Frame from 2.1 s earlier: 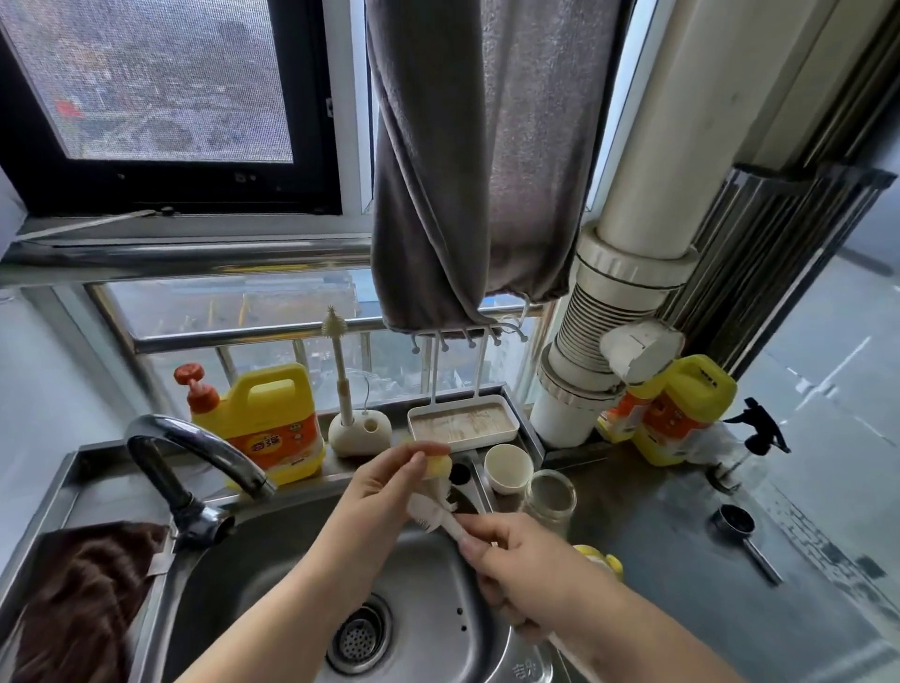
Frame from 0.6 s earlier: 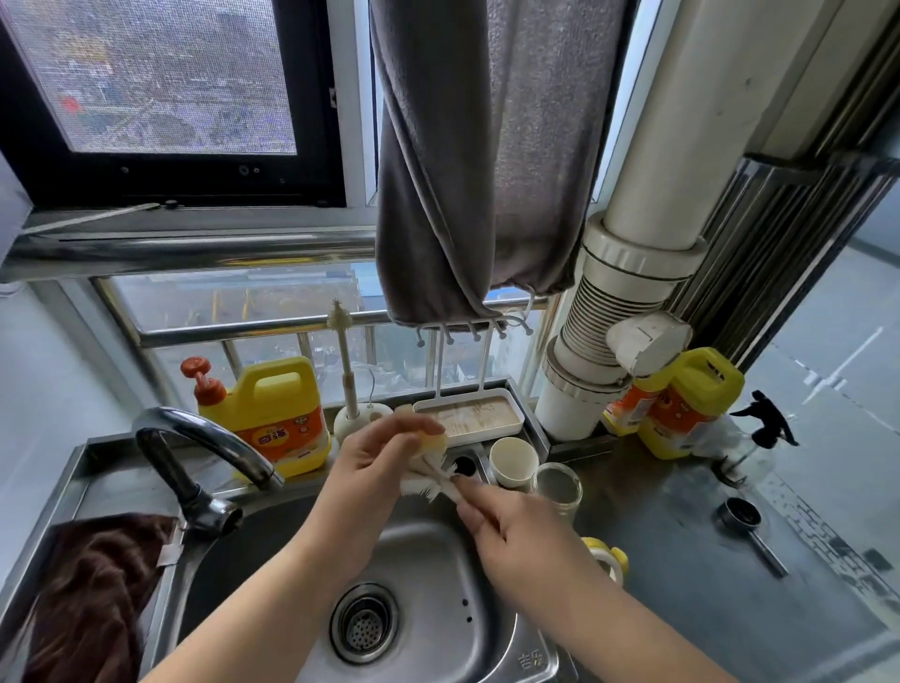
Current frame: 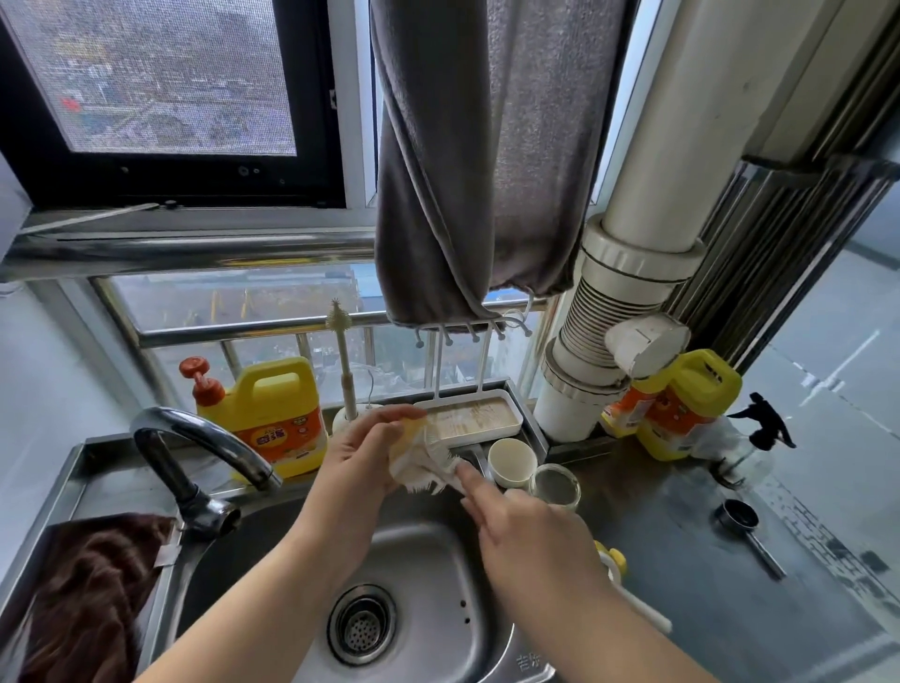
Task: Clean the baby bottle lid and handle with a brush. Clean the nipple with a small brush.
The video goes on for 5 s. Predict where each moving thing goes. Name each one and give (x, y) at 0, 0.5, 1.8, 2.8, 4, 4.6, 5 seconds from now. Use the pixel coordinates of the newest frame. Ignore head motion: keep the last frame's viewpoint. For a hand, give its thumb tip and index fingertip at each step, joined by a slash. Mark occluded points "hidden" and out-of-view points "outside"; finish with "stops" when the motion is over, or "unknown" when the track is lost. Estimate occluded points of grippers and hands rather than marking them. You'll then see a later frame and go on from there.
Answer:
yellow silicone bottle nipple: (408, 438) (426, 449) (493, 567) (344, 506) (185, 392) (175, 367) (179, 375)
white long-handled bottle brush: (523, 530) (460, 561) (619, 632) hidden hidden hidden hidden
thin wire straw brush: (371, 384) (371, 384) (371, 384) (371, 384) (273, 399) (250, 408) (252, 406)
left hand: (398, 425)/(427, 417) (407, 422)/(437, 424) (489, 532)/(505, 542) (331, 484)/(349, 476) (200, 383)/(199, 347) (173, 364)/(169, 347) (161, 366)/(207, 338)
right hand: (472, 501)/(451, 472) (430, 513)/(438, 521) (614, 619)/(620, 633) (383, 429)/(389, 417) (270, 400)/(264, 411) (255, 405)/(250, 412) (258, 407)/(250, 414)

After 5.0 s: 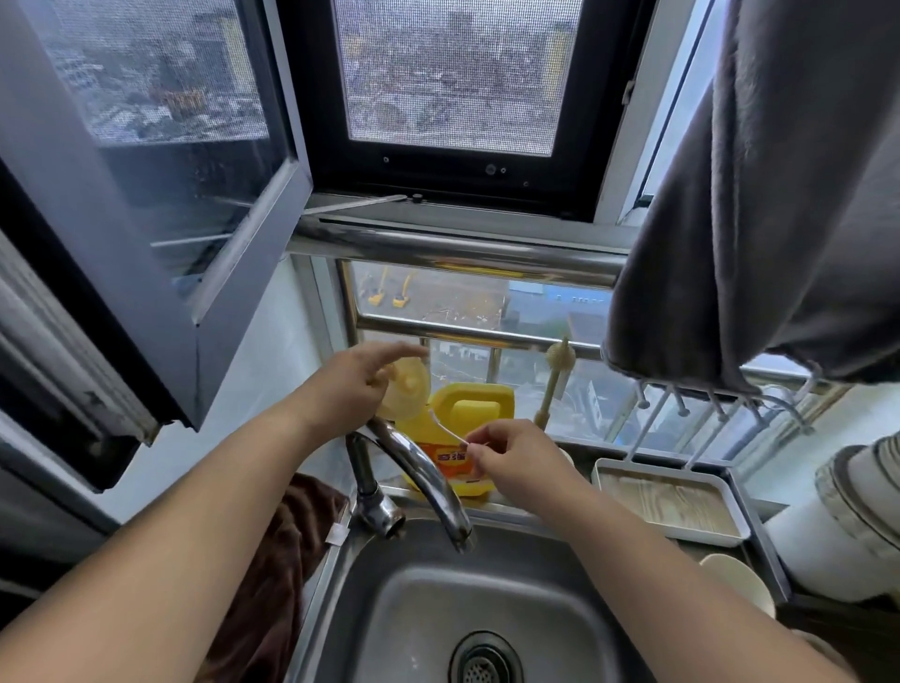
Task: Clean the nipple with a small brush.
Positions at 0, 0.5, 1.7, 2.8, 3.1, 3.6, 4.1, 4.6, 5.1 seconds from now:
yellow silicone bottle nipple: (402, 387) (388, 394) (389, 398) (390, 400) (388, 401) (372, 372) (487, 429) (652, 613) (661, 648)
thin wire straw brush: (458, 438) (459, 443) (454, 427) (445, 423) (443, 426) (464, 429) (572, 447) (701, 605) (721, 625)
left hand: (388, 372)/(437, 356) (359, 382)/(422, 368) (382, 392)/(423, 365) (400, 406)/(425, 364) (396, 406)/(422, 366) (383, 374)/(385, 323) (499, 420)/(492, 395) (667, 616)/(676, 569) (682, 655)/(691, 608)
right hand: (465, 441)/(454, 445) (465, 443)/(454, 447) (460, 425)/(444, 424) (454, 422)/(439, 418) (451, 425)/(436, 424) (472, 428)/(457, 426) (576, 454)/(557, 450) (693, 587)/(673, 578) (710, 598)/(707, 592)

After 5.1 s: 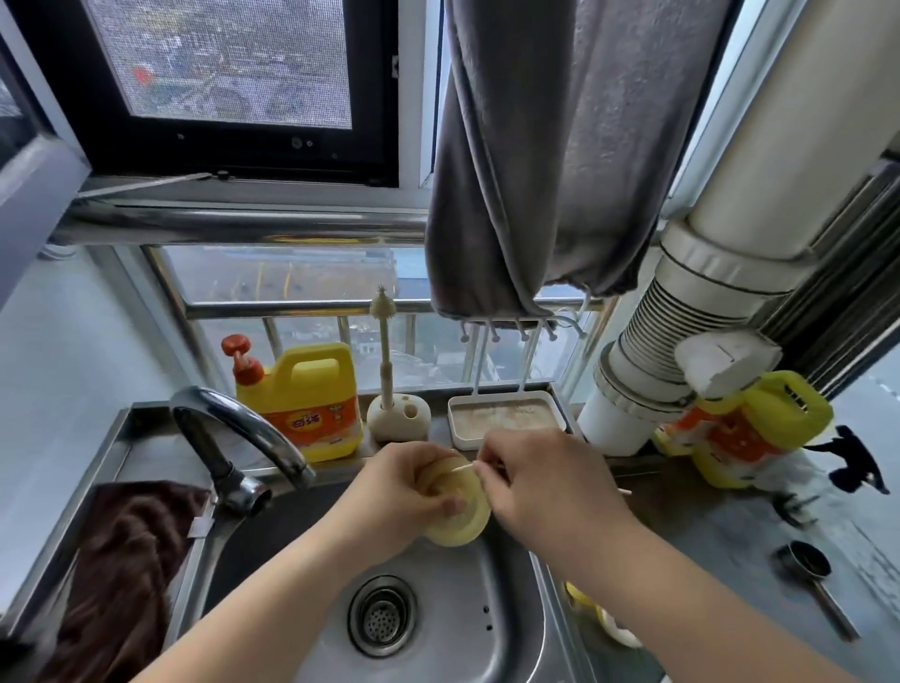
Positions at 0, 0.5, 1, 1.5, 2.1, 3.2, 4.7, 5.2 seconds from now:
yellow silicone bottle nipple: (454, 501) (423, 481) (432, 496) (432, 491) (434, 477) (397, 453) (412, 465) (411, 463)
thin wire straw brush: (480, 465) (511, 461) (494, 467) (485, 471) (484, 460) (469, 446) (456, 459) (461, 453)
left hand: (469, 501)/(473, 466) (424, 465)/(432, 441) (440, 503)/(468, 479) (425, 469)/(442, 474) (447, 468)/(441, 475) (428, 458)/(417, 452) (464, 494)/(444, 456) (454, 499)/(437, 469)
right hand: (467, 447)/(474, 447) (515, 465)/(507, 472) (503, 478)/(488, 470) (491, 481)/(478, 474) (492, 472)/(490, 474) (461, 446)/(460, 452) (448, 464)/(450, 466) (450, 460)/(456, 465)

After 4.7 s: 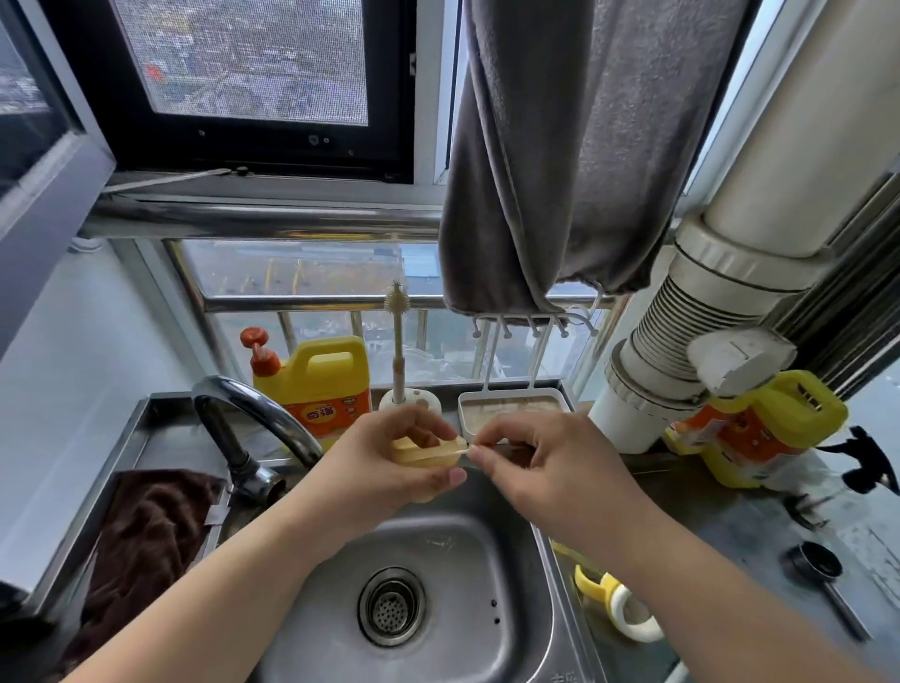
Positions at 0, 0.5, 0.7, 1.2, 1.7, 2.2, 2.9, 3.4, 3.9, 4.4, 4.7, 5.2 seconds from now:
yellow silicone bottle nipple: (429, 453) (429, 451) (418, 449) (402, 441) (430, 462) (418, 463) (407, 453) (427, 457) (414, 449) (437, 468) (428, 457) (420, 453)
thin wire straw brush: (472, 449) (477, 443) (498, 441) (483, 434) (481, 447) (482, 445) (476, 443) (471, 442) (482, 437) (470, 444) (489, 442) (478, 440)
left hand: (480, 483)/(460, 446) (471, 487)/(454, 458) (465, 483)/(436, 457) (443, 470)/(423, 446) (455, 478)/(456, 452) (448, 471)/(439, 471) (446, 465)/(439, 454) (451, 460)/(441, 456) (457, 474)/(438, 423) (458, 473)/(467, 440) (447, 467)/(458, 435) (452, 471)/(460, 421)
right hand: (465, 454)/(466, 455) (467, 450)/(472, 455) (494, 443)/(501, 452) (475, 439)/(481, 450) (472, 448)/(474, 451) (476, 438)/(478, 445) (472, 440)/(477, 450) (465, 441)/(473, 450) (474, 436)/(481, 448) (459, 444)/(468, 456) (481, 442)/(492, 457) (467, 443)/(476, 453)

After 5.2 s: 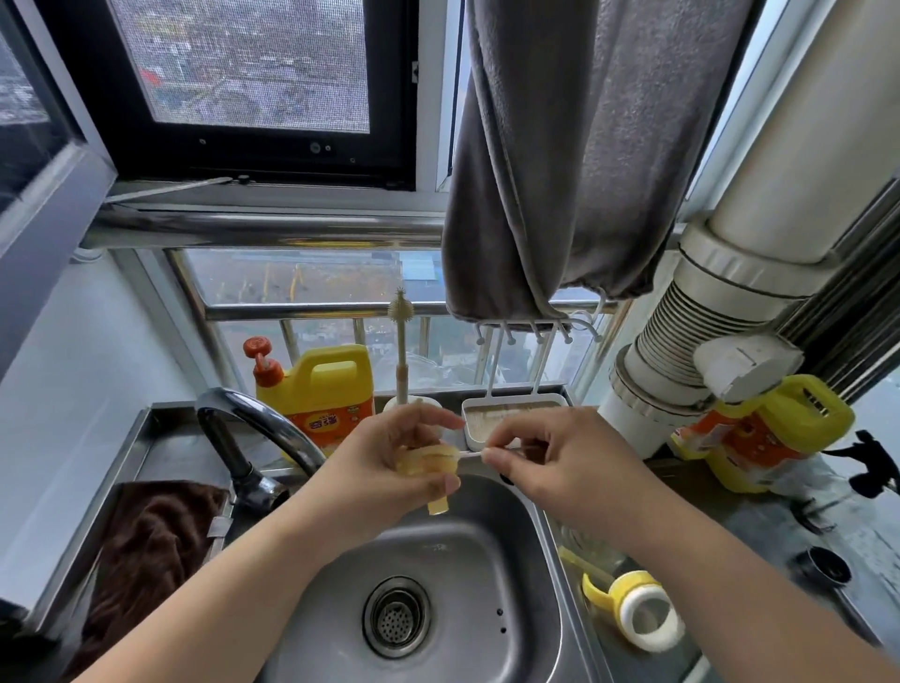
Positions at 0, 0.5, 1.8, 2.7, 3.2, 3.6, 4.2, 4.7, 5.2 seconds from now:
yellow silicone bottle nipple: (429, 466) (448, 463) (438, 458) (445, 469) (438, 472) (429, 461) (434, 467) (423, 459) (424, 456)
thin wire straw brush: (488, 452) (509, 451) (497, 446) (519, 460) (503, 467) (514, 454) (473, 460) (496, 449) (498, 451)
left hand: (462, 484)/(470, 433) (458, 476)/(468, 445) (479, 479)/(467, 450) (467, 496)/(453, 466) (461, 491)/(458, 477) (454, 479)/(447, 466) (471, 484)/(463, 471) (458, 477)/(443, 463) (459, 473)/(435, 441)
right hand: (477, 455)/(485, 465) (500, 452)/(509, 460) (484, 447)/(497, 461) (512, 462)/(526, 479) (492, 472)/(504, 488) (503, 460)/(514, 472) (458, 464)/(467, 473) (485, 447)/(500, 463) (487, 448)/(500, 467)

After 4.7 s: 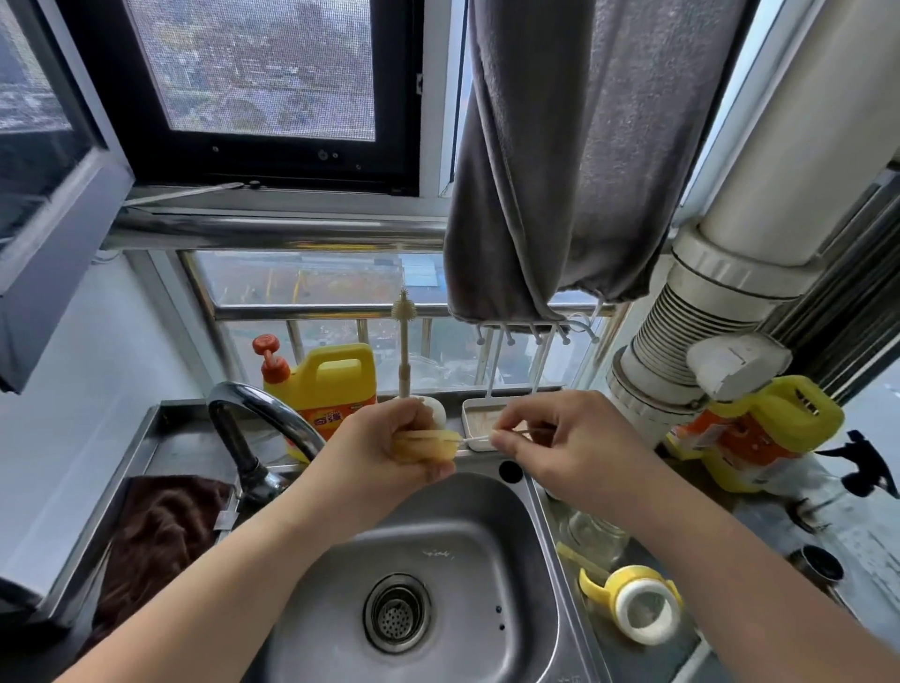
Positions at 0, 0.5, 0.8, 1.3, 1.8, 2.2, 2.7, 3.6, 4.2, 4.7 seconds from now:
yellow silicone bottle nipple: (425, 446) (426, 444) (437, 455) (420, 444) (437, 448) (418, 441) (421, 444) (434, 473) (431, 455) (431, 454)
thin wire straw brush: (494, 437) (496, 439) (477, 449) (479, 453) (476, 443) (478, 448) (473, 451) (467, 462) (504, 448) (506, 446)
left hand: (458, 464)/(444, 450) (459, 461)/(436, 430) (462, 471)/(451, 452) (444, 451)/(442, 432) (454, 459)/(457, 435) (440, 449)/(440, 425) (443, 455)/(441, 438) (464, 482)/(457, 469) (450, 467)/(446, 453) (449, 465)/(435, 455)
right hand: (484, 436)/(497, 449) (485, 437)/(498, 454) (467, 446)/(472, 464) (476, 453)/(476, 473) (469, 441)/(468, 464) (474, 446)/(473, 475) (467, 449)/(469, 478) (451, 455)/(453, 460) (497, 448)/(506, 461) (497, 447)/(506, 466)

